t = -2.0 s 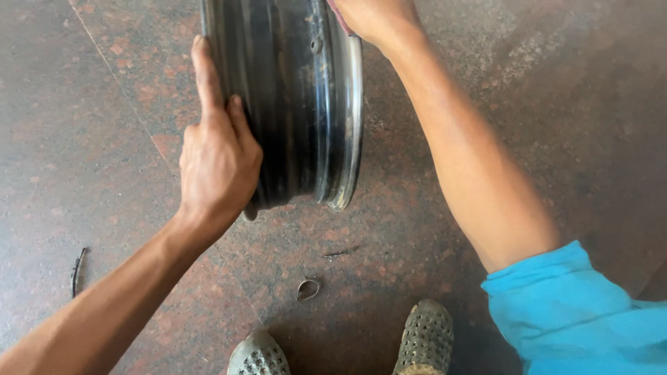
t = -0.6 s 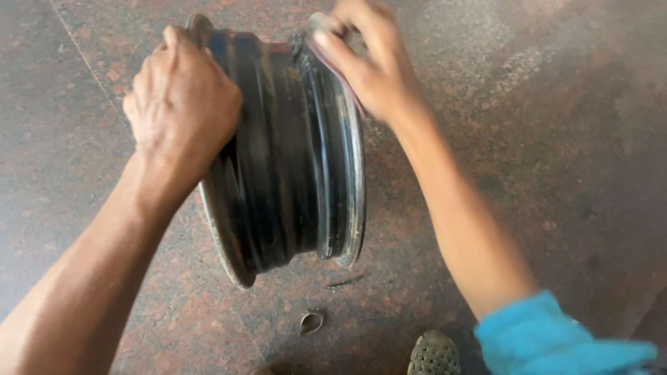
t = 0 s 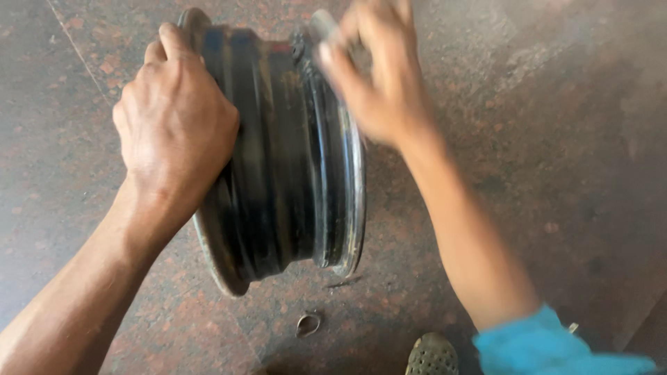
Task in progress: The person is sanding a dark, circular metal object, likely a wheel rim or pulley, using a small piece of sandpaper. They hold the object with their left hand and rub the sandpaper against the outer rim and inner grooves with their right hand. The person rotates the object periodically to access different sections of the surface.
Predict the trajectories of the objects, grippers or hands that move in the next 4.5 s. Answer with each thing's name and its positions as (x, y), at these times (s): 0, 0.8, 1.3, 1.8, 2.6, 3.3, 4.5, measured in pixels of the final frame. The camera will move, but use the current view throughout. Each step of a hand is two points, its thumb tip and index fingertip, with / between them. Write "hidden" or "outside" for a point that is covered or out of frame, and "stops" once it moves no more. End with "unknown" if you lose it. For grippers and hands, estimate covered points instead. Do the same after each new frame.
folded maroon sandpaper: (339, 69) (380, 90) (358, 106) (349, 69) (356, 116) (346, 56) (352, 49)
left hand: (198, 79)/(165, 42) (200, 66)/(175, 33) (196, 52)/(167, 26) (196, 59)/(177, 32) (196, 57)/(180, 27) (190, 54)/(173, 48) (199, 64)/(181, 46)
right hand: (320, 54)/(337, 65) (377, 93)/(365, 71) (359, 115)/(345, 100) (365, 96)/(347, 81) (361, 106)/(346, 95) (356, 88)/(343, 69) (353, 97)/(344, 78)

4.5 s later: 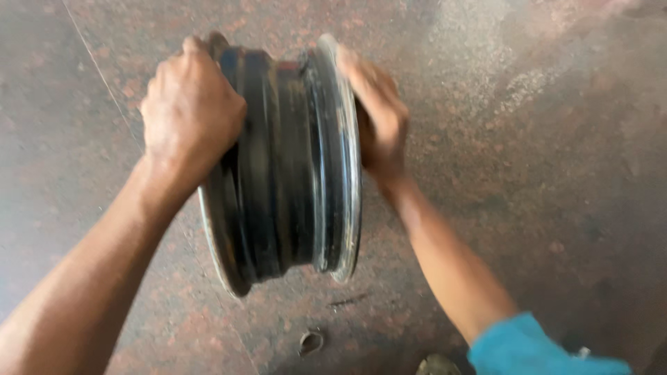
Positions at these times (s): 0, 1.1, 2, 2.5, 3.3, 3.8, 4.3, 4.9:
black metal wheel rim: (279, 165) (273, 166) (271, 166) (278, 162) (280, 153) (280, 151) (277, 160) (274, 158)
folded maroon sandpaper: (346, 69) (340, 91) (328, 79) (345, 118) (334, 69) (347, 114) (340, 146) (340, 144)
left hand: (210, 83)/(194, 68) (202, 69)/(196, 58) (201, 75)/(193, 60) (202, 77)/(186, 66) (210, 64)/(203, 53) (216, 56)/(206, 53) (210, 52)/(200, 44) (200, 63)/(191, 55)
right hand: (348, 111)/(340, 94) (333, 105)/(332, 87) (326, 97)/(327, 76) (329, 115)/(333, 97) (333, 100)/(329, 88) (352, 110)/(338, 97) (346, 137)/(334, 121) (339, 132)/(328, 118)

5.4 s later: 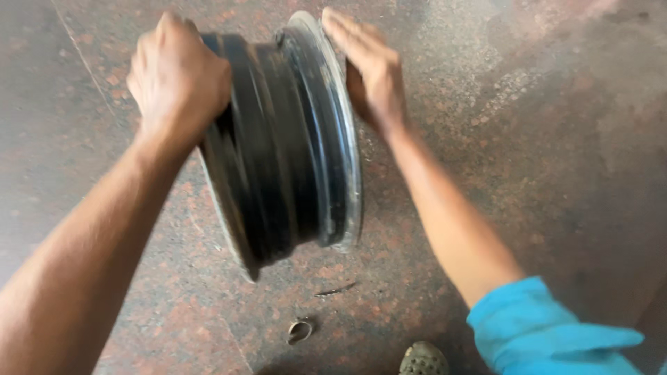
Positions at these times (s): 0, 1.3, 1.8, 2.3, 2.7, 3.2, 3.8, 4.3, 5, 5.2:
black metal wheel rim: (276, 144) (305, 188) (336, 185) (358, 197) (351, 167) (348, 163) (351, 165) (342, 171) (351, 176) (351, 179)
folded maroon sandpaper: (333, 37) (413, 167) (433, 87) (368, 120) (336, 121) (306, 118) (293, 107) (282, 112) (298, 150) (290, 118)
left hand: (197, 44)/(185, 43) (330, 151)/(289, 74) (308, 151)/(259, 157) (291, 181)/(289, 206) (314, 163)/(288, 142) (309, 175)/(286, 134) (316, 199)/(291, 156) (312, 199)/(297, 177) (324, 214)/(297, 180) (325, 222)/(307, 198)
right hand: (346, 50)/(328, 28) (413, 174)/(413, 164) (429, 91)/(419, 81) (363, 124)/(352, 109) (328, 121)/(322, 107) (314, 134)/(292, 109) (319, 138)/(289, 117) (309, 140)/(281, 123) (320, 159)/(287, 143) (316, 153)/(288, 138)

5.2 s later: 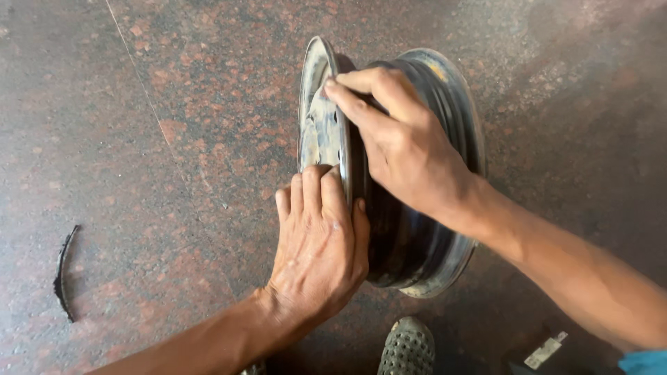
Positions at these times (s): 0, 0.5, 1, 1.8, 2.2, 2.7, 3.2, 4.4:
folded maroon sandpaper: (336, 91) (337, 145) (339, 142) (334, 99) (338, 132) (335, 91) (360, 153) (436, 152)
left hand: (357, 211)/(341, 182) (363, 217)/(341, 177) (367, 232)/(347, 196) (360, 217)/(342, 193) (362, 212)/(341, 179) (367, 220)/(348, 208) (361, 221)/(343, 205) (346, 187)/(330, 182)
right hand: (358, 135)/(331, 115) (356, 148)/(324, 134) (365, 143)/(329, 134) (364, 134)/(330, 120) (359, 150)/(336, 135) (361, 128)/(335, 107) (370, 177)/(348, 137) (448, 178)/(434, 142)

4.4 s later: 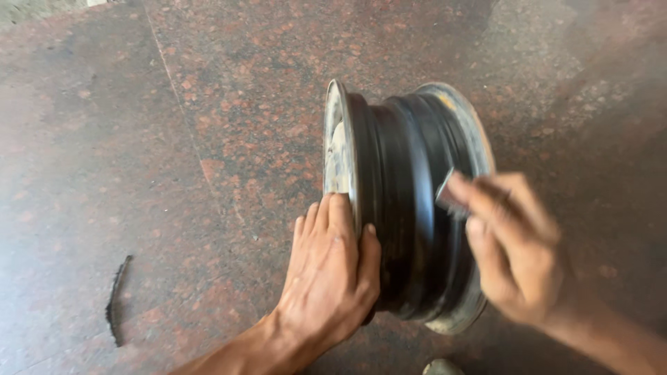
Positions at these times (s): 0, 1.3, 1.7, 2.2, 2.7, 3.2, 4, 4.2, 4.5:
black metal wheel rim: (406, 204) (391, 168) (397, 172) (400, 162) (402, 162) (397, 164) (402, 162) (401, 170) (403, 173)
folded maroon sandpaper: (454, 195) (366, 159) (342, 127) (333, 135) (348, 94) (321, 137) (322, 168) (367, 167) (367, 112)
left hand: (366, 229)/(352, 224) (363, 188)/(332, 141) (357, 194)/(328, 139) (358, 209)/(336, 163) (358, 222)/(343, 180) (359, 229)/(339, 189) (349, 246)/(339, 205) (351, 243)/(334, 203) (349, 250)/(336, 212)
right hand: (468, 220)/(450, 186) (360, 164)/(352, 135) (336, 162)/(343, 109) (339, 174)/(337, 123) (349, 137)/(352, 93) (332, 170)/(329, 123) (345, 208)/(344, 160) (352, 221)/(357, 173) (349, 169)/(357, 127)

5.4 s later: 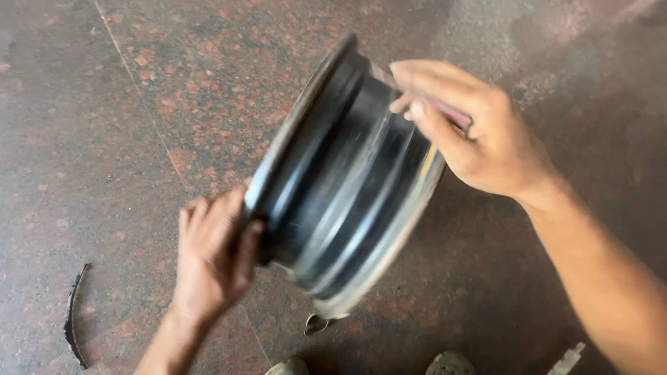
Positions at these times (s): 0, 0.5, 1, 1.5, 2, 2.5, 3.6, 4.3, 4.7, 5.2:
black metal wheel rim: (349, 179) (333, 151) (335, 156) (367, 162) (374, 165) (357, 155) (367, 172) (345, 153) (352, 140) (356, 157)
folded maroon sandpaper: (427, 100) (427, 94) (457, 117) (472, 121) (448, 100) (413, 89) (457, 135) (461, 126) (431, 64) (456, 128)
left hand: (256, 220)/(249, 180) (223, 111)/(230, 81) (288, 74)/(289, 57) (358, 100)/(372, 74) (408, 144)/(396, 71) (373, 128)/(351, 64) (388, 149)/(370, 91) (404, 155)/(342, 49) (368, 118)/(326, 43) (364, 115)/(301, 64)
right hand: (414, 110)/(398, 68) (437, 100)/(428, 82) (440, 121)/(458, 117) (442, 128)/(473, 116) (437, 107)/(457, 93) (419, 110)/(428, 83) (468, 128)/(441, 97) (448, 126)/(445, 84) (413, 70)/(421, 68) (431, 125)/(448, 123)

